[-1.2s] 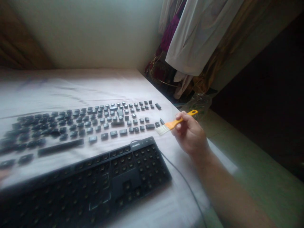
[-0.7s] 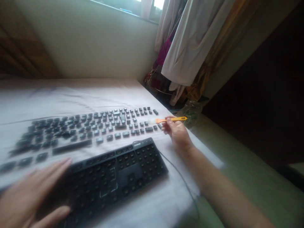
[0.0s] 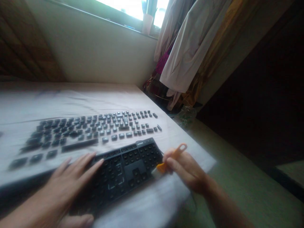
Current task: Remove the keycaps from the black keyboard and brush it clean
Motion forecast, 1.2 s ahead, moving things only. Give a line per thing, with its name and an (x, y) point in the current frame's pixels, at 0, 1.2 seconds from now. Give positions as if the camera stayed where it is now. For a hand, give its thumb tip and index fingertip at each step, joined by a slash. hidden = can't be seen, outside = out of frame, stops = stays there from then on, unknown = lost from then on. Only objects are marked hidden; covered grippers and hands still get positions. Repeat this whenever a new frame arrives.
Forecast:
small yellow-handled brush: (169, 161) (179, 150)
left hand: (87, 204)/(99, 164) (114, 198)/(119, 164)
right hand: (166, 157)/(163, 163) (182, 142)/(172, 150)

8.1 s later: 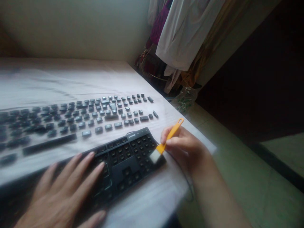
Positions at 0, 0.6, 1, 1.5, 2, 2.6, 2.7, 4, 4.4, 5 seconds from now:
small yellow-handled brush: (167, 141) (167, 140) (161, 144) (161, 143) (161, 146) (166, 145) (171, 139) (157, 149) (159, 148) (158, 142)
right hand: (166, 143)/(164, 142) (165, 144)/(164, 143) (158, 148)/(158, 146) (158, 148)/(158, 146) (159, 150)/(158, 148) (163, 147)/(163, 145) (166, 141)/(167, 141) (153, 154)/(152, 153) (155, 151)/(155, 149) (154, 145)/(154, 143)

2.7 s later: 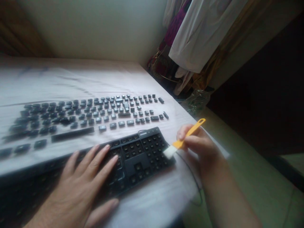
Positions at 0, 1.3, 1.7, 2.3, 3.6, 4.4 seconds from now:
small yellow-handled brush: (184, 139) (169, 147) (170, 146) (170, 141) (175, 148) (174, 149)
right hand: (179, 141)/(179, 141) (164, 152)/(163, 151) (167, 149)/(166, 148) (166, 144)/(166, 142) (172, 150)/(171, 150) (172, 153)/(170, 151)

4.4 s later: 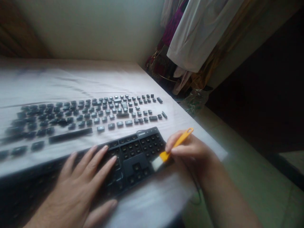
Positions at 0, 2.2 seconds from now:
small yellow-handled brush: (172, 149) (178, 146)
right hand: (170, 153)/(168, 151) (178, 143)/(174, 150)

